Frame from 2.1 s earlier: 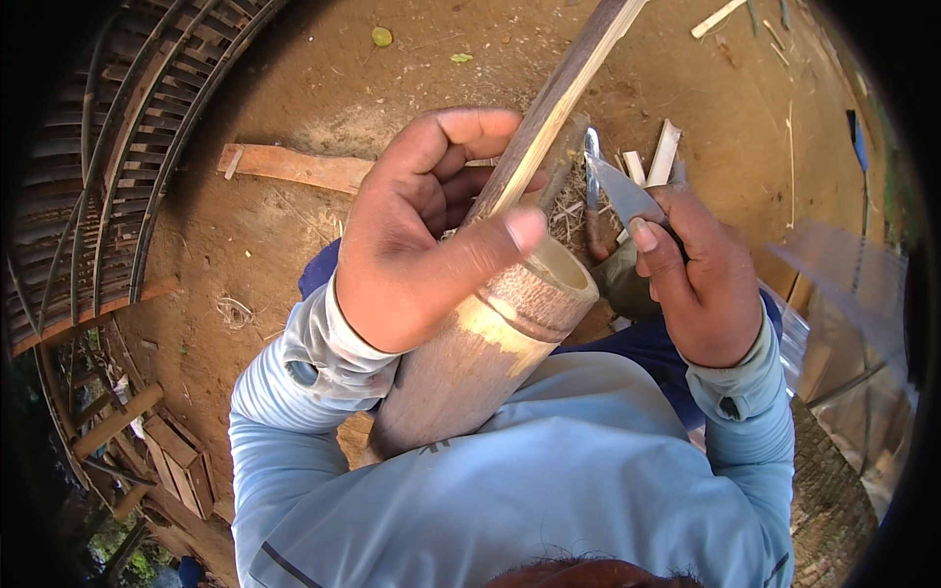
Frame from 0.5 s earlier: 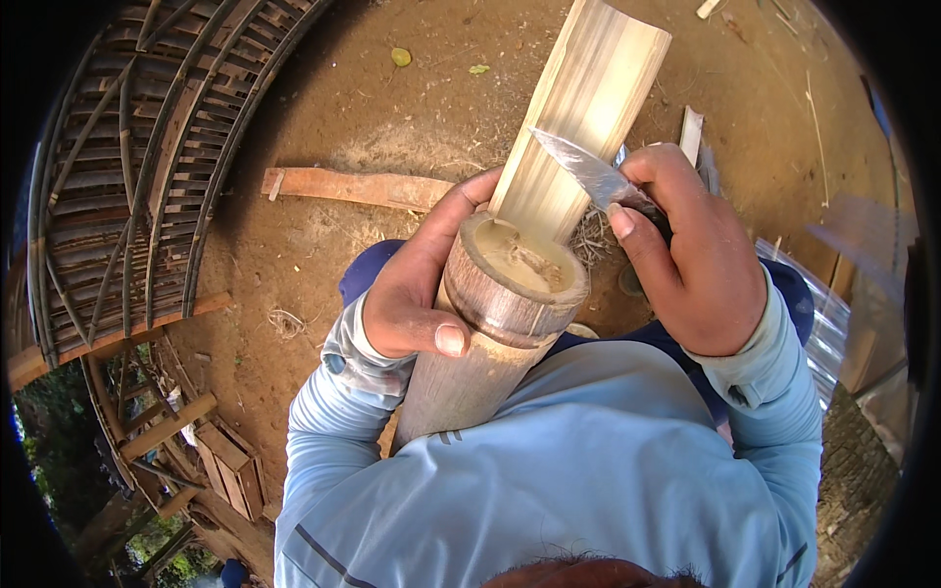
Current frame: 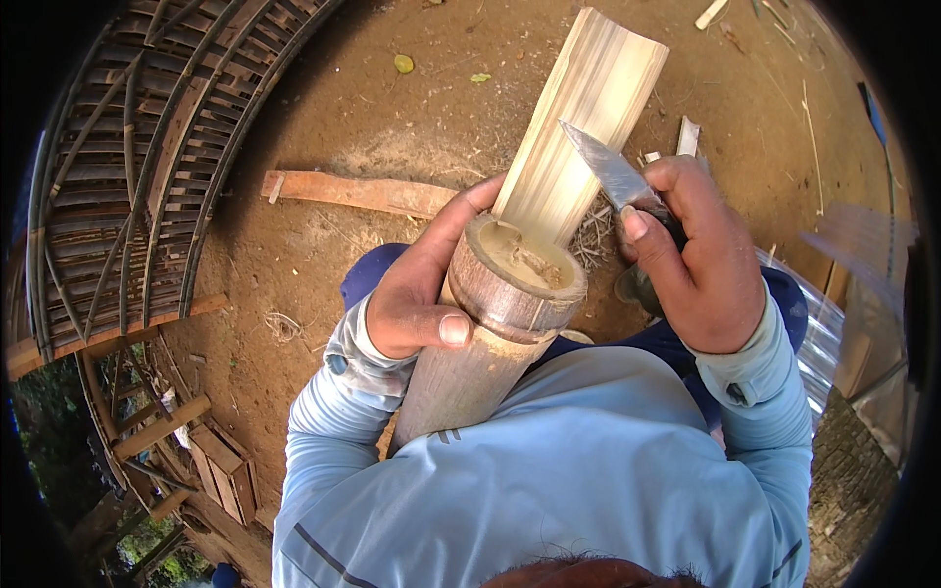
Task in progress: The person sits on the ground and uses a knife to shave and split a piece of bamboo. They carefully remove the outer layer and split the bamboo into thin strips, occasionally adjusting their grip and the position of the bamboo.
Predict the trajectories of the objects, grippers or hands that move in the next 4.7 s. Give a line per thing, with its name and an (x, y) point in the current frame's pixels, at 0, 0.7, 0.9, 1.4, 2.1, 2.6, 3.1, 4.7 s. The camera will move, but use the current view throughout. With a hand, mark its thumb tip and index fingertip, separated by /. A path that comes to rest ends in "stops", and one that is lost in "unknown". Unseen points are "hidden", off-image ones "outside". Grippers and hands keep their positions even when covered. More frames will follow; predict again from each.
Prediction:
cut bamboo tube with a long tongue: (513, 282) (517, 286) (516, 286) (516, 293) (518, 273) (553, 297) (554, 296) (556, 280)
small knife with black handle: (632, 191) (607, 196) (544, 190) (491, 214) (795, 119) (741, 165) (673, 208) (611, 192)
left hand: (481, 330)/(513, 183) (483, 329)/(505, 175) (473, 330)/(525, 203) (489, 345)/(531, 220) (490, 325)/(520, 205) (572, 361)/(544, 226) (579, 342)/(531, 215) (604, 185)/(592, 149)
right hand: (634, 217)/(644, 188) (585, 254)/(601, 190) (553, 246)/(538, 147) (527, 231)/(460, 124) (759, 121)/(771, 112) (718, 178)/(718, 168) (668, 223)/(653, 187) (629, 230)/(633, 201)

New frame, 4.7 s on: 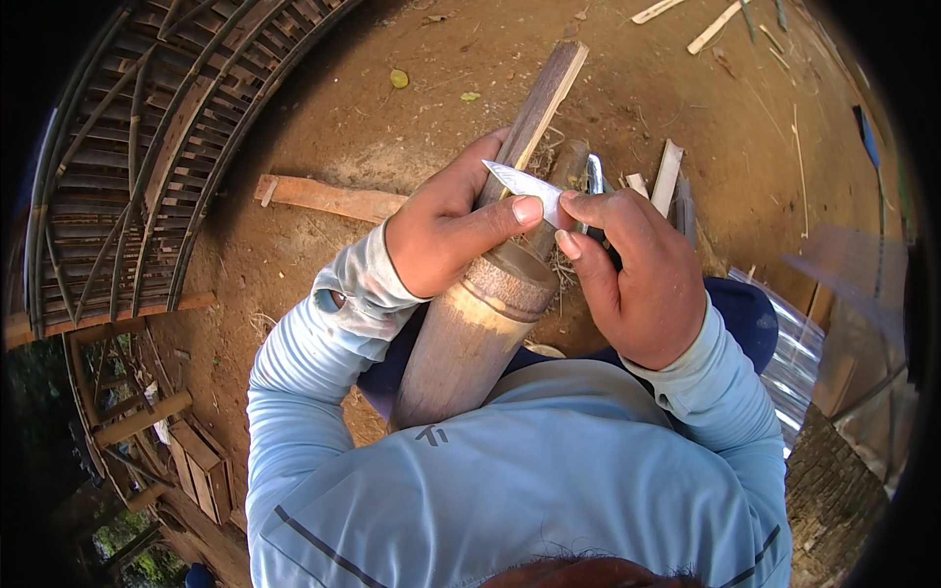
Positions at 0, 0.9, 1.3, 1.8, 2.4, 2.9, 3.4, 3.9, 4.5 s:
small knife with black handle: (556, 203) (564, 215) (556, 205) (559, 198) (562, 197) (562, 202) (560, 198) (573, 184) (677, 86)
left hand: (543, 195)/(546, 165) (563, 217)/(554, 147) (560, 219)/(549, 146) (565, 216)/(548, 146) (564, 211)/(549, 155) (567, 215)/(555, 152) (565, 212)/(551, 154) (567, 192)/(543, 166) (558, 186)/(541, 159)
right hand: (573, 238)/(577, 211) (579, 250)/(584, 226) (570, 242)/(579, 221) (577, 238)/(583, 214) (580, 236)/(585, 216) (578, 240)/(584, 224) (575, 237)/(584, 219) (588, 221)/(601, 209) (685, 100)/(682, 101)

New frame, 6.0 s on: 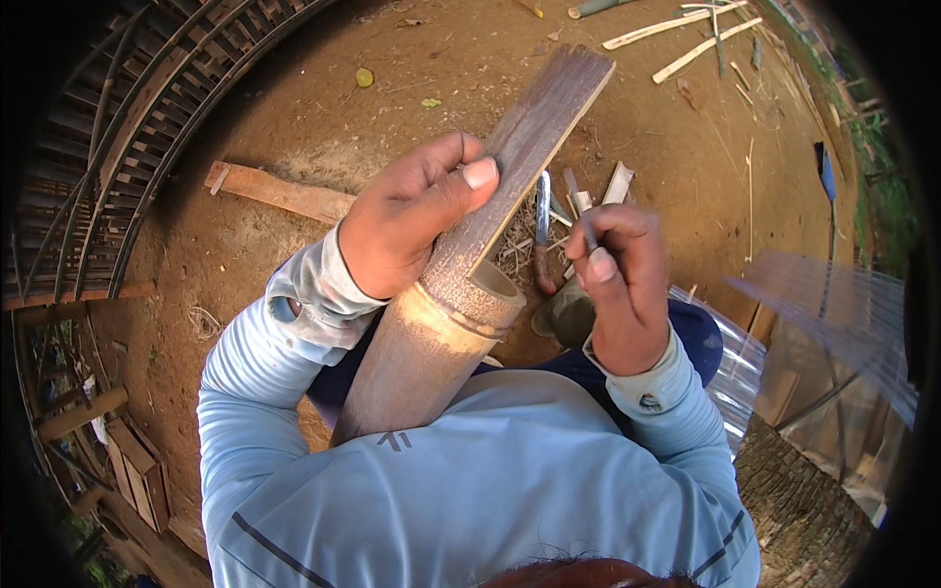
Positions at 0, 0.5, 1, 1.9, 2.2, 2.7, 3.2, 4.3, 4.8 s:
small knife with black handle: (585, 226) (536, 250) (547, 214) (551, 230) (560, 216) (564, 223) (563, 226) (569, 222) (581, 187)
right hand: (592, 258)/(584, 226) (522, 275)/(547, 232) (540, 240)/(567, 204) (551, 240)/(575, 206) (558, 238)/(579, 204) (567, 237)/(588, 210) (552, 258)/(574, 223) (567, 228)/(589, 196) (563, 229)/(588, 199)

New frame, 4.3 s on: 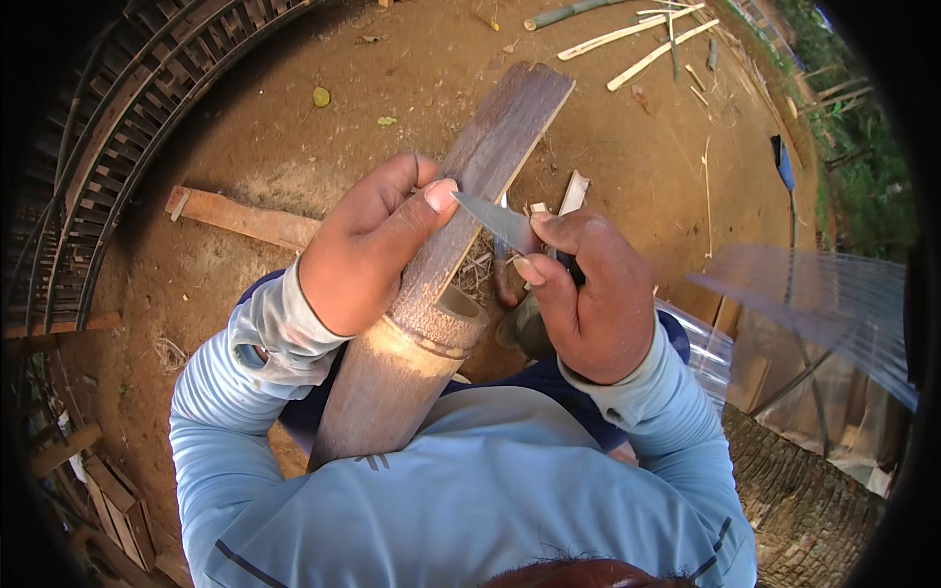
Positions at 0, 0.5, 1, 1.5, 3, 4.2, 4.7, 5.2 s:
small knife with black handle: (529, 238) (541, 202) (549, 190) (564, 169) (581, 128) (581, 94) (556, 232) (544, 238)
left hand: (446, 187)/(459, 202) (449, 187)/(464, 202) (448, 190)/(463, 201) (449, 189)/(460, 204) (449, 187)/(458, 205) (447, 188)/(460, 201) (423, 179)/(449, 195) (434, 239)/(433, 173)
right hand: (528, 244)/(549, 211) (524, 246)/(548, 214) (536, 225)/(561, 196) (549, 212)/(572, 188) (567, 162)/(583, 151) (578, 117)/(592, 127) (558, 234)/(547, 248) (555, 237)/(534, 238)

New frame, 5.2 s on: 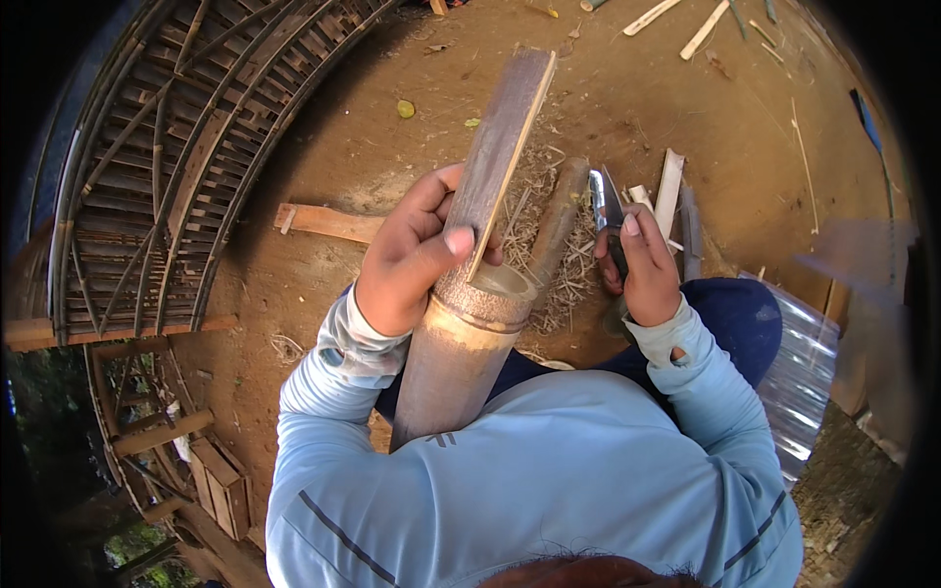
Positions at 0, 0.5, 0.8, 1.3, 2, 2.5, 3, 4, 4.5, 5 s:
cut bamboo tube with a long tongue: (476, 294) (464, 295) (465, 310) (482, 290) (472, 283) (473, 280) (471, 273) (455, 267) stops
small knife with black handle: (615, 220) (525, 267) (516, 266) (515, 228) (508, 204) (517, 177) (534, 131) (515, 192) (475, 209) (480, 182)
left hand: (469, 233)/(486, 173) (515, 313)/(450, 152) (505, 308)/(472, 155) (506, 246)/(494, 161) (495, 214)/(504, 194) (494, 179)/(494, 202) (508, 123)/(495, 174) (396, 183)/(472, 135) (471, 222)/(458, 142) (472, 192)/(462, 152)
right hand: (624, 219)/(606, 222) (526, 283)/(536, 249) (525, 287)/(533, 253) (523, 248)/(538, 227) (515, 227)/(530, 205) (528, 199)/(544, 180) (543, 149)/(560, 138) (527, 205)/(533, 184) (487, 230)/(501, 215) (494, 202)/(509, 194)

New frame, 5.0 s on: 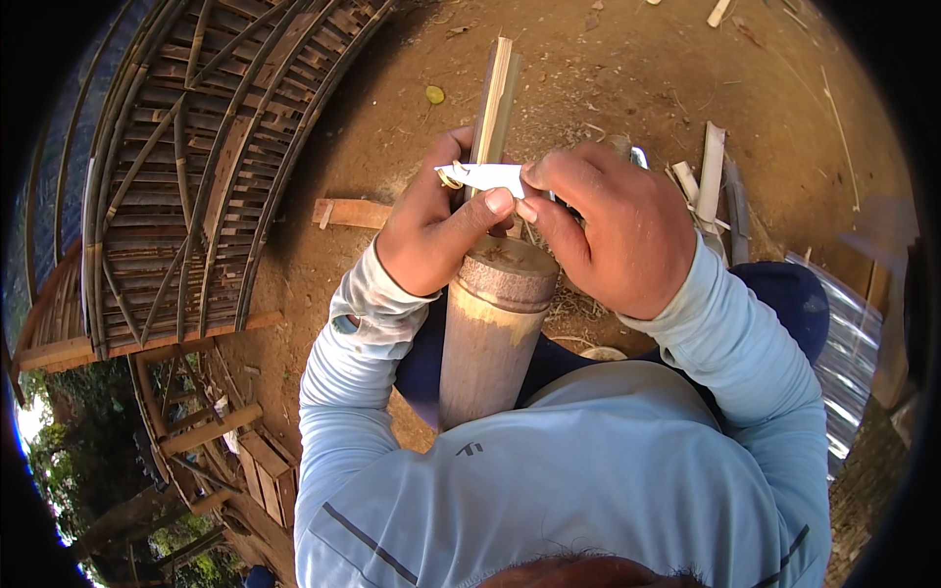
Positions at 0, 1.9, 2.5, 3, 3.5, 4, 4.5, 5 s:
small knife with black handle: (519, 179) (515, 233) (554, 218) (511, 209) (511, 191) (514, 175) (516, 176) (522, 176)
left hand: (511, 190)/(497, 144) (474, 278)/(453, 208) (424, 204)/(403, 151) (512, 227)/(469, 126) (508, 202)/(471, 119) (512, 194)/(471, 127) (512, 202)/(486, 21) (519, 209)/(490, 25)
right hand: (535, 201)/(551, 191) (538, 254)/(536, 215) (561, 248)/(561, 219) (519, 230)/(533, 205) (520, 211)/(532, 189) (530, 194)/(539, 175) (528, 193)/(541, 175) (534, 198)/(544, 174)

